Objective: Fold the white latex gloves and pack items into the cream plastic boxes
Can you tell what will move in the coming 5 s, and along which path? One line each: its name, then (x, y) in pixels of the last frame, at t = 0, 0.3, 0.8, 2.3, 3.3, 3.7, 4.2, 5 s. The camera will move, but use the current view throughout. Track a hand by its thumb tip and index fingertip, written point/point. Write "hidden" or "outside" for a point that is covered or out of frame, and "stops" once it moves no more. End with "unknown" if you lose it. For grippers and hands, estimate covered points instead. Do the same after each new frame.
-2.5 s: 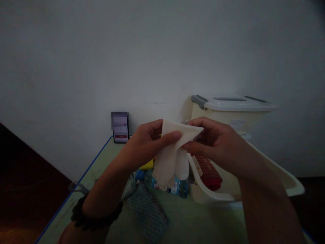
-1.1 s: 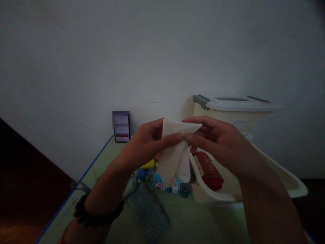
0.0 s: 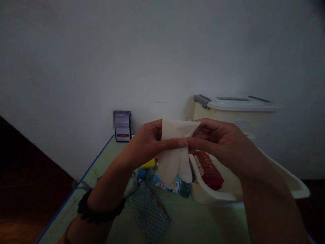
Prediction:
white latex glove: (176, 149) (177, 148) (180, 140) (181, 135) (170, 142) (170, 141) (169, 141) (171, 144)
left hand: (186, 145)/(185, 133) (188, 150)/(183, 136) (185, 144)/(187, 142) (179, 155)/(178, 157) (166, 152)/(175, 146) (165, 157)/(176, 143) (166, 154)/(174, 140) (166, 148)/(176, 140)
right hand: (186, 143)/(188, 140) (185, 136)/(180, 133) (185, 136)/(181, 133) (195, 127)/(187, 115) (186, 140)/(167, 135) (186, 139)/(168, 133) (185, 142)/(169, 143) (191, 135)/(175, 136)

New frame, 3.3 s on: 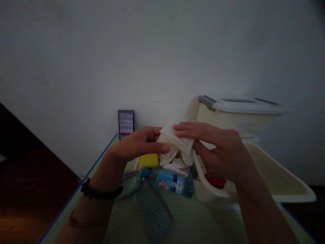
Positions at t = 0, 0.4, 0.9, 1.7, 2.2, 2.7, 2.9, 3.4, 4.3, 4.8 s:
white latex glove: (176, 142) (176, 141) (174, 141) (177, 144) (180, 142) (179, 142) (181, 141) (184, 137) (189, 129) (192, 126)
left hand: (173, 152)/(180, 146) (171, 157)/(182, 143) (171, 154)/(180, 140) (172, 148)/(181, 140) (176, 148)/(182, 141) (178, 136)/(176, 136) (177, 135)/(175, 134) (178, 141)/(176, 135) (178, 145)/(175, 127) (174, 150)/(177, 124)
right hand: (192, 140)/(174, 135) (192, 139)/(175, 133) (191, 143)/(175, 143) (198, 136)/(181, 137) (183, 138)/(182, 136) (184, 139)/(184, 139) (183, 141)/(181, 142) (184, 142)/(185, 146) (189, 134)/(193, 132) (191, 129)/(195, 128)

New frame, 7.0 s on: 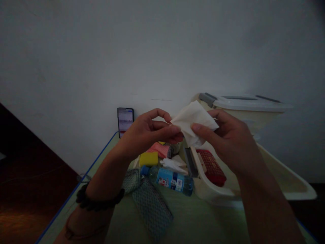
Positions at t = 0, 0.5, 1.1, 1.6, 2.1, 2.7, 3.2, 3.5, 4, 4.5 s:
white latex glove: (193, 122) (188, 129) (186, 136) (186, 132) (179, 130) (189, 121) (196, 121) (190, 118) (194, 117) (191, 123)
left hand: (179, 130)/(173, 123) (181, 145)/(184, 137) (181, 144)/(178, 139) (183, 142)/(180, 124) (175, 140)/(171, 127) (180, 139)/(176, 115) (183, 143)/(178, 125) (180, 134)/(170, 102) (184, 136)/(177, 112) (184, 130)/(185, 120)
right hand: (192, 127)/(196, 125) (188, 134)/(187, 130) (190, 129)/(192, 120) (190, 130)/(188, 120) (183, 130)/(180, 120) (194, 122)/(192, 113) (201, 122)/(199, 112) (194, 126)/(193, 118) (196, 128)/(194, 120) (197, 128)/(197, 112)

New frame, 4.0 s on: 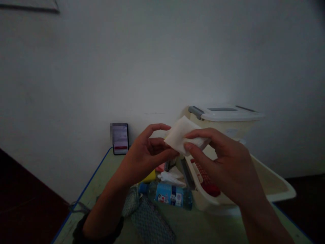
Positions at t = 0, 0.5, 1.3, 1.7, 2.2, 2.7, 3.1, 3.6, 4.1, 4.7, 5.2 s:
white latex glove: (185, 136) (184, 140) (201, 147) (225, 155) (222, 174) (224, 178) hidden hidden hidden hidden hidden
white latex glove: (135, 175) (135, 175) (135, 175) (135, 175) (135, 175) (135, 175) (135, 175) (135, 175) (135, 175) (146, 158) (170, 165)
left hand: (179, 154)/(171, 131) (178, 148)/(179, 137) (198, 155)/(188, 154) (200, 168)/(203, 167) (199, 170)/(202, 171) (202, 171)/(203, 171) (192, 180)/(198, 173) (160, 159)/(161, 157) (141, 165)/(144, 164) (147, 153)/(151, 150) (164, 148)/(161, 146)
right hand: (189, 145)/(186, 139) (189, 145)/(188, 131) (202, 150)/(193, 145) (222, 154)/(215, 154) (221, 173)/(215, 169) (218, 174)/(216, 168) (216, 179)/(217, 179) (202, 166)/(195, 159) (181, 172)/(178, 164) (181, 173)/(177, 168) (181, 168)/(176, 161)

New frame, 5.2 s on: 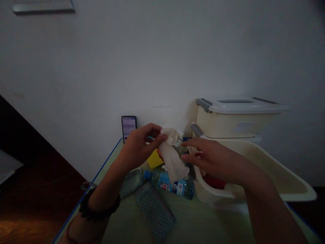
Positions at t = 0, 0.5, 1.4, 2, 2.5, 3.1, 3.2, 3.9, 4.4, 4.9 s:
white latex glove: (172, 154) (177, 153) (188, 154) (183, 147) (180, 171) (173, 164) (172, 165) (173, 180) (175, 172) (177, 171)
left hand: (167, 137)/(164, 135) (172, 140)/(162, 142) (173, 151)/(166, 144) (165, 147)/(168, 147) (175, 153)/(173, 149) (174, 152)/(166, 152) (173, 151)/(165, 151) (174, 163)/(171, 149) (166, 143)/(162, 142) (166, 151)/(167, 145)
right hand: (182, 157)/(179, 151) (178, 155)/(185, 159) (201, 137)/(200, 133) (202, 139)/(203, 126) (193, 148)/(192, 135) (189, 144)/(183, 140) (186, 147)/(183, 138) (185, 152)/(186, 148) (197, 154)/(198, 151) (196, 148)/(199, 143)

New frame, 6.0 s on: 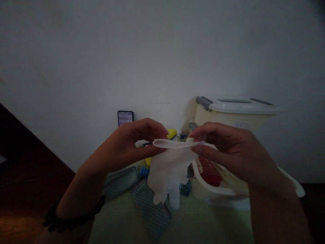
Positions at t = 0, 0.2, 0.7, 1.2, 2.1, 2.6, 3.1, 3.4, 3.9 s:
white latex glove: (170, 169) (175, 170) (167, 168) (175, 170) (175, 179) (180, 176) (182, 177) stops
left hand: (165, 151)/(167, 140) (171, 172)/(175, 148) (167, 146)/(167, 142) (174, 150)/(171, 144) (176, 161)/(174, 156) (175, 158)/(178, 143) (179, 158)/(176, 148) (178, 156)/(175, 154) (175, 154)/(175, 157)
right hand: (192, 150)/(189, 140) (191, 150)/(189, 144) (180, 144)/(177, 142) (190, 151)/(195, 146) (189, 163)/(192, 157) (193, 156)/(188, 157) (190, 154)/(190, 154) (188, 155)/(186, 154) (190, 157)/(187, 155)

